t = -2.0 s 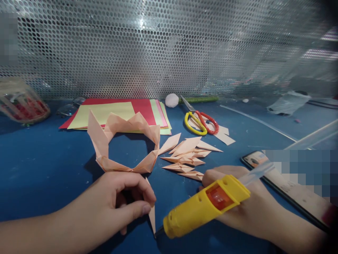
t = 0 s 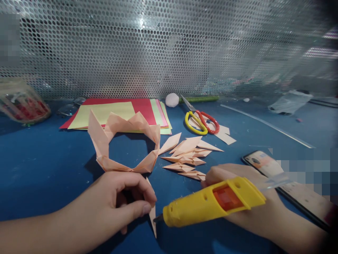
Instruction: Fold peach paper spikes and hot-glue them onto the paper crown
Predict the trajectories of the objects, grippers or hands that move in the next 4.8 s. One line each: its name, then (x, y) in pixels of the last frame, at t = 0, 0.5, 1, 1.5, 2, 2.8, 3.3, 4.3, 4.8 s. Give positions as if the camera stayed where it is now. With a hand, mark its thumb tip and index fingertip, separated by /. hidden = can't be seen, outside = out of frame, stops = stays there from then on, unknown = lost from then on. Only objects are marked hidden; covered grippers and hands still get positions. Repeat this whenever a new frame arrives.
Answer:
yellow hot glue gun: (214, 202) (215, 203) (216, 204) (215, 203) (216, 202) (213, 193) (203, 191) (201, 181) (202, 179)
folded peach paper spike: (152, 208) (152, 208) (152, 208) (153, 209) (152, 209) (152, 206) (153, 201) stops
left hand: (153, 207)/(153, 210) (153, 208)/(153, 210) (154, 206)/(154, 210) (155, 207)/(154, 211) (156, 206)/(153, 210) (154, 204)/(150, 202) (153, 202)/(147, 201) (152, 201)/(147, 198) (154, 200)/(147, 198)
right hand: (196, 187)/(213, 196) (197, 188)/(213, 197) (197, 188)/(213, 197) (198, 186)/(223, 198) (202, 182)/(222, 198) (206, 187)/(217, 202) (204, 191)/(215, 205) (205, 188)/(213, 199) (205, 187)/(214, 198)

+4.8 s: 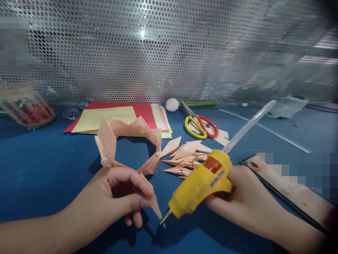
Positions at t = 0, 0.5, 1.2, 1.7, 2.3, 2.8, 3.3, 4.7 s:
yellow hot glue gun: (202, 182) (202, 181) (203, 183) (204, 182) (208, 180) (204, 181) (213, 135) (213, 118)
folded peach paper spike: (154, 201) (154, 203) (156, 204) (155, 203) (153, 199) (153, 207) (144, 204) hidden
left hand: (156, 202)/(149, 200) (158, 203)/(152, 199) (158, 203)/(154, 201) (157, 204)/(150, 200) (155, 198)/(150, 194) (151, 202)/(146, 200) (130, 197)/(140, 206) (112, 165)/(136, 167)
right hand: (206, 190)/(214, 201) (206, 190)/(212, 201) (207, 192)/(213, 204) (208, 192)/(212, 202) (207, 192)/(213, 200) (206, 194)/(212, 200) (203, 149)/(224, 144) (181, 136)/(182, 126)

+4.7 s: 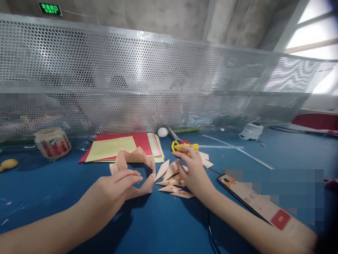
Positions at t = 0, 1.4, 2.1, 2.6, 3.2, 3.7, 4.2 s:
left hand: (125, 182)/(140, 183) (126, 186)/(138, 196) (126, 185)/(132, 188) (129, 191)/(134, 186) (130, 193)/(134, 186) (130, 192)/(135, 182) (135, 191)/(141, 192)
right hand: (171, 160)/(171, 153) (142, 195)/(145, 189) (141, 195)/(146, 185) (140, 195)/(145, 187) (141, 193)/(143, 187) (143, 191)/(145, 188) (149, 191)/(148, 189)

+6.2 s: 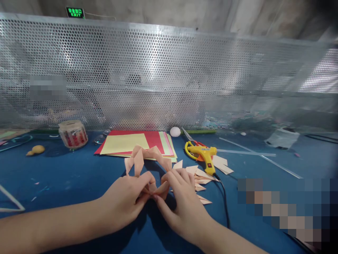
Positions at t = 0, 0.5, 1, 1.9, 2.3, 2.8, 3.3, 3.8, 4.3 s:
peach paper crown: (149, 171) (149, 170) (149, 170) (149, 174) (146, 171) (153, 168) (152, 166) (157, 169) (157, 169)
folded peach paper spike: (152, 187) (151, 188) (152, 187) (148, 189) (144, 181) (142, 198) (144, 186) (156, 188) (156, 188)
folded peach paper spike: (192, 170) (192, 170) (192, 170) (192, 170) (192, 170) (188, 172) (196, 170) (186, 226) (183, 226)
left hand: (154, 198)/(150, 194) (147, 194)/(148, 193) (147, 192)/(155, 188) (152, 229)/(168, 226) (151, 203)/(166, 187) (135, 205)/(161, 194) (130, 195)/(161, 179) (177, 227)/(174, 220) (163, 228)/(166, 240)
right hand: (159, 193)/(160, 194) (159, 193)/(160, 194) (160, 193)/(159, 190) (183, 164)/(178, 161) (182, 172)/(180, 164) (180, 173)/(179, 163) (198, 163)/(195, 168) (183, 223)/(177, 240) (211, 160)/(214, 160)

